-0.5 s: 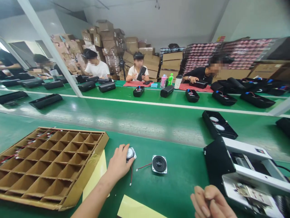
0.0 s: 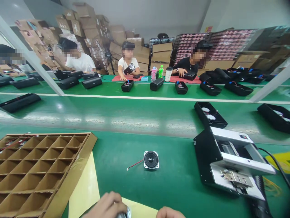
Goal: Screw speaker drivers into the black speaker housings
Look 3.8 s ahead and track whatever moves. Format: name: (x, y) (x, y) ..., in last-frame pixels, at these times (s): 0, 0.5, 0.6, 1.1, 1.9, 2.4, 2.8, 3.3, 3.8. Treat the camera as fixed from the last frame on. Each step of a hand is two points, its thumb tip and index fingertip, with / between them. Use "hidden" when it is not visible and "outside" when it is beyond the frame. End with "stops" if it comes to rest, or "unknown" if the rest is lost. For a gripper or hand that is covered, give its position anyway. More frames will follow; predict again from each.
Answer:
silver-backed speaker driver: (126, 171) (138, 210) (138, 210) (138, 210) hidden hidden hidden hidden hidden
black speaker driver with red wire: (151, 160) (151, 160) (151, 160) (153, 173) (153, 204) (156, 206) (156, 206) (158, 208) (157, 214)
thin black foam strip: hidden (177, 212) (180, 204) (174, 179) (172, 192) (174, 192) (174, 193) (169, 195) (168, 202)

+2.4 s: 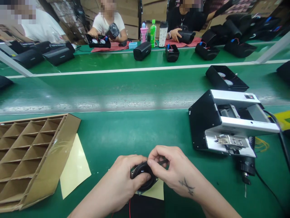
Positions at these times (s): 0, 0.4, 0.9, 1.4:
black speaker driver with red wire: (143, 177) (143, 177) (145, 179) (142, 185)
thin black foam strip: (162, 162) (162, 163) (157, 166) (155, 172)
left hand: (148, 174)/(151, 178) (149, 173)/(149, 181) (147, 165)/(151, 175) (142, 171)/(149, 178)
right hand: (150, 162)/(152, 170) (150, 162)/(152, 170) (150, 163)/(152, 171) (152, 173)/(150, 171)

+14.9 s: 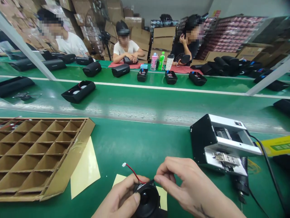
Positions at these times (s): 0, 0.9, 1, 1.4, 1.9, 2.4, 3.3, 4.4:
left hand: (142, 192)/(150, 183) (144, 187)/(147, 188) (145, 186)/(147, 188) (147, 185)/(149, 189) (147, 183)/(148, 191) (149, 186)/(153, 191) (153, 184)/(149, 191) (153, 183)/(148, 191)
right hand: (156, 176)/(162, 185) (156, 178)/(160, 188) (156, 178)/(160, 188) (156, 178)/(159, 189) (161, 176)/(156, 174) (162, 180)/(167, 191) (163, 183)/(165, 196) (162, 183)/(162, 196)

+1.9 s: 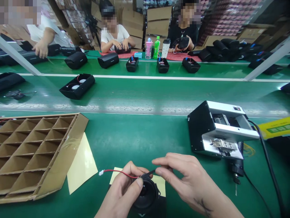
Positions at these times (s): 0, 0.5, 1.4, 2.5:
left hand: (142, 175)/(144, 182) (145, 178)/(150, 181) (148, 176)/(146, 183) (148, 174)/(145, 181)
right hand: (157, 167)/(152, 165) (158, 171)/(164, 181) (159, 174)/(161, 185) (158, 173)/(159, 185)

